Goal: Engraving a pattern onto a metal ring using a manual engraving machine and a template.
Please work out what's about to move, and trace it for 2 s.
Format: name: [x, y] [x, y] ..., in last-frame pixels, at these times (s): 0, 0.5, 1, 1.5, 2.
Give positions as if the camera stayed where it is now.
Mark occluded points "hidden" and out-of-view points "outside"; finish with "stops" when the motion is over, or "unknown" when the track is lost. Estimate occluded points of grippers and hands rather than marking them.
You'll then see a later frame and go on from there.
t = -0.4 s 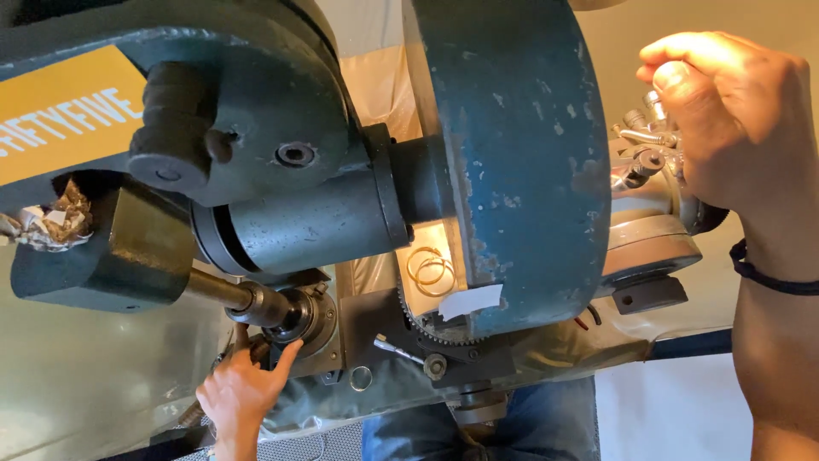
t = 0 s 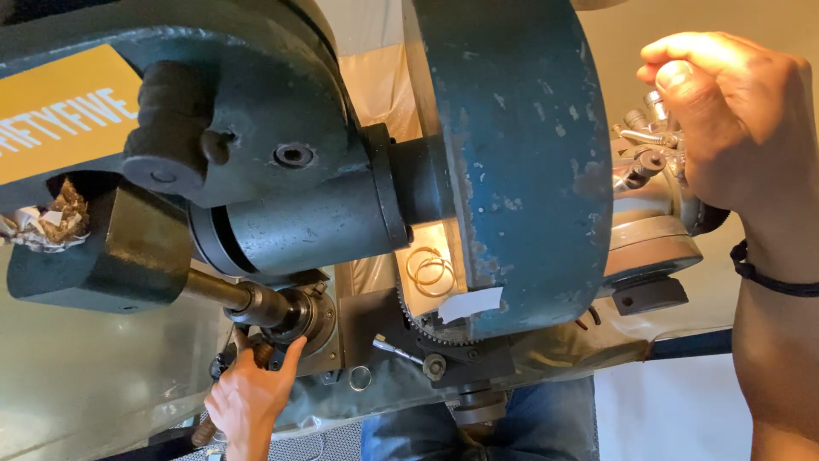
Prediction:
knurled metal lever handle: [205, 432] [210, 435] [185, 409] [189, 412] [194, 418]

